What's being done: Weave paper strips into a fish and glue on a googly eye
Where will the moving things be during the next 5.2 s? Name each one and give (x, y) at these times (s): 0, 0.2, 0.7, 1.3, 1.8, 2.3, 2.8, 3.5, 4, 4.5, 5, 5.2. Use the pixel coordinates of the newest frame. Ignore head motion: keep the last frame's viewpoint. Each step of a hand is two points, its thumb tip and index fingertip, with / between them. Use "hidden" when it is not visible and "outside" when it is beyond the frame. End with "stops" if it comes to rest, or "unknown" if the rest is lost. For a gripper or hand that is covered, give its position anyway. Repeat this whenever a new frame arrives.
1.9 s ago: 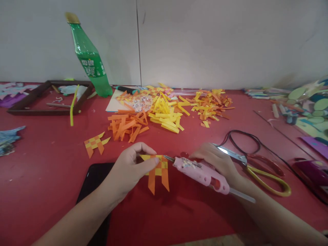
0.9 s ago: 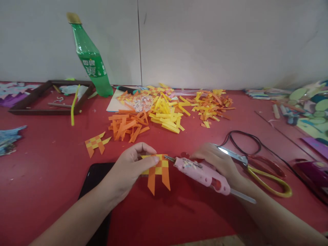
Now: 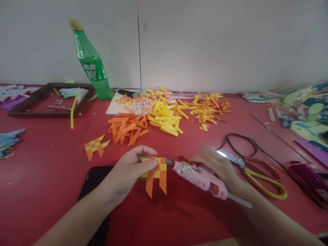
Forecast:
orange and yellow woven paper fish: (156, 170) (156, 170) (155, 170) (156, 169) (156, 166) (154, 165) (159, 169) (161, 169) (161, 170) (163, 173) (161, 171) (157, 166)
pink hot glue gun: (199, 178) (200, 177) (199, 178) (199, 178) (200, 178) (201, 178) (209, 177) (201, 180) (203, 182) (204, 181) (204, 170) (201, 151)
left hand: (160, 161)/(154, 154) (160, 160)/(153, 154) (158, 159)/(153, 154) (156, 160)/(154, 156) (154, 162)/(155, 156) (153, 164)/(159, 160) (156, 160)/(154, 157) (160, 161)/(157, 155) (162, 162)/(159, 153) (163, 164)/(161, 156) (160, 160)/(161, 156) (157, 156)/(155, 150)
right hand: (196, 167)/(191, 164) (197, 166)/(192, 164) (197, 166)/(192, 165) (199, 167)/(192, 164) (199, 167)/(192, 164) (199, 165)/(193, 164) (202, 161)/(198, 163) (200, 167)/(193, 165) (203, 167)/(195, 166) (207, 172)/(194, 164) (203, 157)/(198, 157) (203, 156)/(200, 141)

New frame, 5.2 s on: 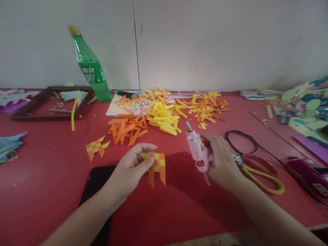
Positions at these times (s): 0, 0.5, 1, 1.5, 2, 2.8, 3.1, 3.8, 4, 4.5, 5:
orange and yellow woven paper fish: (156, 165) (154, 158) (157, 162) (160, 164) (162, 166) (163, 167) (167, 169) stops
pink hot glue gun: (198, 149) (202, 149) (206, 150) stops
left hand: (156, 156)/(154, 149) (152, 153)/(146, 146) (157, 156)/(150, 150) (158, 160)/(154, 154) (160, 161)/(157, 157) (161, 162)/(160, 161) (164, 165)/(165, 163) (165, 168)/(168, 166) (165, 167)/(166, 165) (165, 168)/(167, 166) (166, 170)/(168, 168)
right hand: (200, 154)/(197, 139) (221, 151)/(204, 140) (175, 161)/(173, 160) (175, 158)/(174, 163) (178, 159)/(176, 159) (176, 164)/(171, 163) (177, 165)/(176, 167) (176, 166)/(176, 167) (177, 165)/(177, 167) (177, 167)/(175, 168) (177, 168)/(176, 171)

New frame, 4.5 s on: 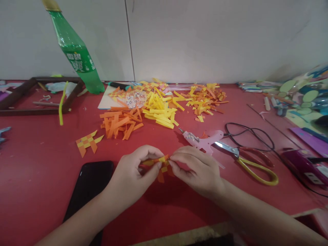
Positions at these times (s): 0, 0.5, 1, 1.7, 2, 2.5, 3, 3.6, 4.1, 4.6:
orange and yellow woven paper fish: (163, 165) (162, 165) (163, 167) (167, 171) (166, 173) (166, 173) (163, 166) (169, 159) (165, 153) (152, 149)
small googly eye: hidden hidden hidden hidden hidden hidden (166, 157) (172, 152) hidden hidden
left hand: (161, 162)/(162, 160) (161, 163)/(163, 161) (162, 165)/(164, 162) (164, 169)/(163, 155) (165, 170)/(166, 159) (165, 169)/(167, 159) (159, 159)/(157, 150) (170, 180)/(166, 159) (158, 156)/(159, 154) (148, 143)/(144, 140)
right hand: (173, 160)/(170, 162) (173, 161)/(172, 164) (173, 161)/(171, 165) (171, 164)/(171, 166) (170, 167)/(172, 169) (169, 167)/(172, 168) (167, 168)/(174, 173) (170, 162)/(174, 167) (171, 174)/(178, 177) (210, 139)/(197, 132)

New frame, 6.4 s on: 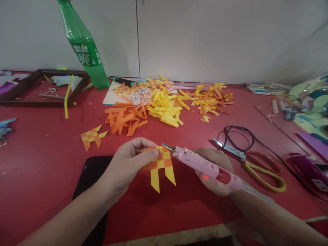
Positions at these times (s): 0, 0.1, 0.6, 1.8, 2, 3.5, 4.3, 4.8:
orange and yellow woven paper fish: (161, 161) (161, 161) (159, 161) (158, 158) (157, 158) (158, 150) (154, 142) (167, 158)
pink hot glue gun: (206, 167) (205, 168) (206, 168) (205, 169) (206, 170) (220, 133) (222, 127) (222, 127)
left hand: (161, 150)/(155, 150) (160, 149)/(155, 149) (160, 147)/(157, 149) (160, 146)/(157, 146) (160, 145)/(155, 146) (157, 143)/(149, 143) (152, 139)/(143, 139) (164, 154)/(161, 151)
right hand: (196, 175)/(190, 164) (196, 175)/(189, 162) (197, 175)/(188, 161) (199, 174)/(193, 162) (200, 174)/(194, 162) (227, 124)/(221, 126) (163, 151)/(161, 154) (181, 140)/(180, 145)

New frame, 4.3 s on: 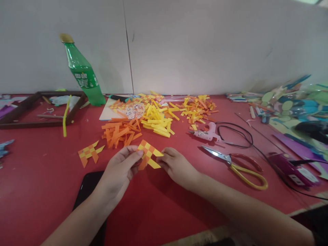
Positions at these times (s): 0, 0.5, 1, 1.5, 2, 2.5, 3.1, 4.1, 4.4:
orange and yellow woven paper fish: (148, 154) (160, 167) (161, 172) (161, 168) (164, 172) (165, 172) (165, 172) (87, 134) (85, 153)
small googly eye: hidden (172, 148) (167, 156) (162, 165) (168, 173) hidden hidden hidden hidden
left hand: (145, 151)/(137, 151) (157, 164)/(155, 161) (158, 168)/(159, 165) (157, 167)/(158, 166) (152, 169)/(159, 175) (153, 172)/(158, 175) (155, 172)/(158, 175) (78, 132)/(75, 130) (74, 149)/(71, 149)
right hand: (158, 161)/(156, 164) (171, 150)/(171, 154) (165, 162)/(164, 165) (166, 166)/(165, 158) (165, 179)/(166, 169) (166, 175)/(166, 173) (168, 172)/(166, 171) (170, 144)/(176, 156) (173, 142)/(173, 155)

